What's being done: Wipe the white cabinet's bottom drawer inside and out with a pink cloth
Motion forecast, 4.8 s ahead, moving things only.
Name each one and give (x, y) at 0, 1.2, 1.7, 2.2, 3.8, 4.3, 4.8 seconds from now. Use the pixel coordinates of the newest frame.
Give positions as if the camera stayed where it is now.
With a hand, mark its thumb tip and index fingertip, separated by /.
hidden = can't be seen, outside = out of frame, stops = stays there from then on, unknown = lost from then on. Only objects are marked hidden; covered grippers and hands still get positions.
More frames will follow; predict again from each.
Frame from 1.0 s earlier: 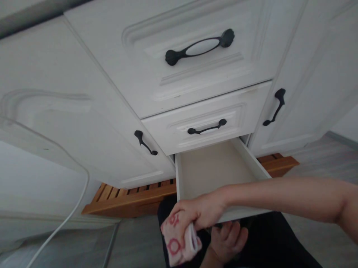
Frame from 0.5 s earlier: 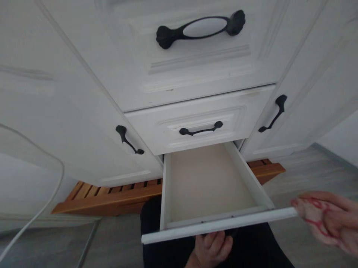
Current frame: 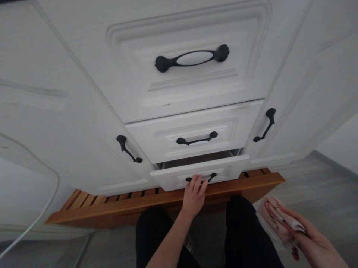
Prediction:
pink patterned cloth: (278, 221) (158, 174) (194, 167) hidden (156, 187) (217, 180) (243, 199)
right hand: (285, 225)/(278, 208) (161, 178)/(150, 173) (200, 171)/(186, 169) unknown

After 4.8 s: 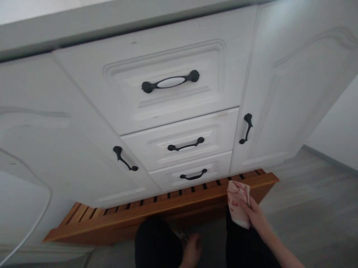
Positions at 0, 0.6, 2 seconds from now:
pink patterned cloth: (238, 203) (213, 222) (216, 220)
left hand: (204, 248)/(204, 240) (212, 235)/(207, 220) (220, 240)/(222, 223)
right hand: (241, 202)/(239, 194) (214, 243)/(211, 220) (221, 221)/(216, 216)

